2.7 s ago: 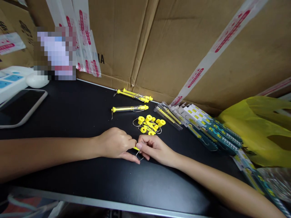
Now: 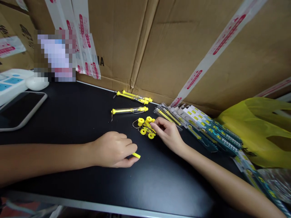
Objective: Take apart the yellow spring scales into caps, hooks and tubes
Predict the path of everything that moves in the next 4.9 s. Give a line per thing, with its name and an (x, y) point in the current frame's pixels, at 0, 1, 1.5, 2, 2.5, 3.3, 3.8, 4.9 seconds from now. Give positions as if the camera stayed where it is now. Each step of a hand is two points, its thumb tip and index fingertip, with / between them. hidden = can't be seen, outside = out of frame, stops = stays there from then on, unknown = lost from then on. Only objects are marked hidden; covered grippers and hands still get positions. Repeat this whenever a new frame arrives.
clear scale tube with yellow rod: (135, 155) (138, 159) (138, 161) (139, 161) (139, 159) (137, 159) (137, 154) (134, 142)
metal wire hook: hidden (147, 141) (135, 137) stops
left hand: (137, 155)/(126, 153) (132, 155)/(132, 153) (132, 157)/(133, 155) (133, 158)/(134, 155) (130, 156)/(135, 153) (135, 155)/(145, 156) (138, 167)/(147, 170) (133, 142)/(136, 140)
right hand: (150, 124)/(155, 130) (149, 130)/(152, 138) (143, 131)/(144, 128) (166, 163)/(165, 166) (152, 129)/(148, 128) (149, 130)/(144, 129) (140, 145)/(138, 147) (140, 145)/(143, 148)

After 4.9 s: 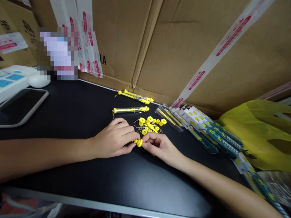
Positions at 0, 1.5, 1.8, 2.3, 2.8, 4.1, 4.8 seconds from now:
clear scale tube with yellow rod: (135, 141) (135, 126) (136, 128) (138, 137) (170, 108) (168, 122) (168, 122)
yellow ring end cap: (140, 143) (150, 128) (147, 127) hidden hidden hidden hidden
left hand: (134, 142)/(137, 140) (132, 122)/(133, 121) (133, 123)/(134, 122) (137, 138)/(141, 135) (133, 128)/(140, 122) (123, 114)/(127, 108) (123, 111)/(128, 107)
right hand: (141, 145)/(144, 147) (150, 131)/(149, 126) (149, 129)/(146, 124) (141, 150)/(142, 149) (173, 114)/(176, 116) (157, 127)/(161, 130) (156, 126)/(158, 126)

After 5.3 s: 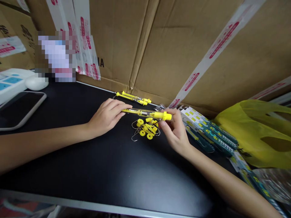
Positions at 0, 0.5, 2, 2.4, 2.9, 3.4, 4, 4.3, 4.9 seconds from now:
yellow spring scale: (139, 113) (136, 120) (122, 135) (122, 135) stops
small yellow screw knob: (169, 117) (164, 129) (145, 143) (145, 142) stops
left hand: (124, 113)/(131, 107) (124, 119)/(133, 113) (128, 139)/(135, 136) (129, 139)/(135, 135) (128, 138)/(134, 135) (129, 138)/(135, 135) (128, 137)/(134, 134) stops
right hand: (161, 122)/(163, 114) (157, 130)/(162, 126) (143, 147)/(145, 146) (143, 147)/(145, 143) (144, 145)/(145, 143) (145, 145)/(146, 143) (143, 144)/(143, 142) (143, 147)/(144, 139) (143, 143)/(143, 140)

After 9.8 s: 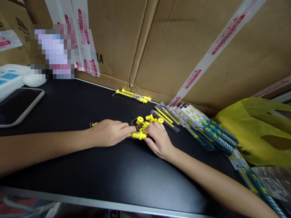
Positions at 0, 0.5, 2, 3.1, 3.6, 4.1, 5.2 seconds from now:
small yellow screw knob: (144, 136) (144, 136) (144, 136) (144, 137) (145, 137) (145, 138) (154, 144)
right hand: (144, 138)/(145, 139) (143, 138)/(144, 137) (143, 137)/(144, 139) (143, 140)/(145, 136) (143, 141)/(146, 137) (142, 141)/(145, 138) (142, 144)/(146, 138)

